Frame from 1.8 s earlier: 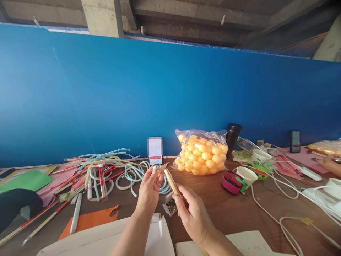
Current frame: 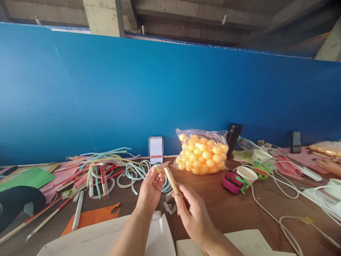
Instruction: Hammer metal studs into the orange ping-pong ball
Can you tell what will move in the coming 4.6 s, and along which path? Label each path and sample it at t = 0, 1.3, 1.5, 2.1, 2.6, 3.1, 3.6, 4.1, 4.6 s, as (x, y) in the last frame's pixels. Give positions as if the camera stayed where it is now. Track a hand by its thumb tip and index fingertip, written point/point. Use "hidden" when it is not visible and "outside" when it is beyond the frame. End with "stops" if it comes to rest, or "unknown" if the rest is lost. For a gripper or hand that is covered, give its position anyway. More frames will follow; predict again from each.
small wooden-handled hammer: (174, 185) (182, 181) (182, 181) (182, 185) (182, 184) (180, 182) stops
left hand: (156, 168)/(158, 166) (163, 169)/(162, 166) (164, 170)/(162, 167) (163, 171)/(162, 169) (164, 170)/(162, 169) (161, 169)/(160, 169) stops
right hand: (177, 196)/(172, 185) (182, 189)/(178, 183) (183, 188)/(178, 183) (186, 192)/(182, 194) (185, 192)/(179, 191) (184, 192)/(178, 188) (182, 192)/(178, 191) (183, 189)/(178, 182) (182, 191)/(177, 182)

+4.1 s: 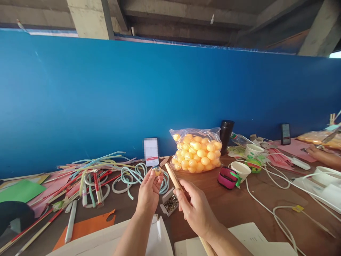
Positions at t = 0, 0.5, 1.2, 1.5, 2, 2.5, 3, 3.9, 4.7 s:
small wooden-handled hammer: (175, 181) (172, 183) (171, 183) (171, 185) (174, 182) (173, 183) (171, 186) (185, 181) (185, 190)
right hand: (178, 190)/(172, 183) (177, 191)/(171, 183) (175, 192)/(170, 184) (175, 194)/(169, 187) (177, 191)/(172, 186) (176, 193)/(171, 186) (174, 195)/(170, 187) (187, 190)/(185, 183) (184, 192)/(183, 189)

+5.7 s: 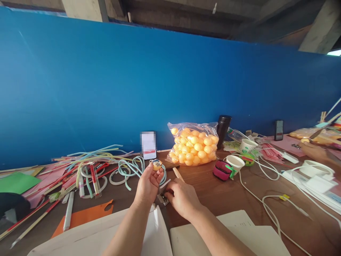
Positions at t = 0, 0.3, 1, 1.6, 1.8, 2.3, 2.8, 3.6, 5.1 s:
orange ping-pong ball with metal studs: (157, 165) (158, 165) (158, 166) (158, 166) (158, 166) (160, 163) (167, 168) (167, 167) (174, 168)
small metal stud: hidden hidden hidden hidden (166, 187) (174, 171) (175, 169) (173, 173) hidden
left hand: (153, 165)/(155, 164) (154, 165)/(156, 164) (154, 165)/(156, 164) (155, 165)/(156, 163) (154, 165)/(157, 164) (156, 163)/(160, 160) (162, 165)/(168, 163) (162, 165)/(172, 164) (170, 169)/(173, 164)
right hand: (168, 193)/(167, 192) (169, 192)/(167, 190) (168, 193)/(166, 192) (169, 190)/(167, 193) (168, 186)/(168, 190) (175, 172)/(174, 176) (180, 170)/(179, 174) (175, 174)/(173, 174) (179, 172)/(178, 172)

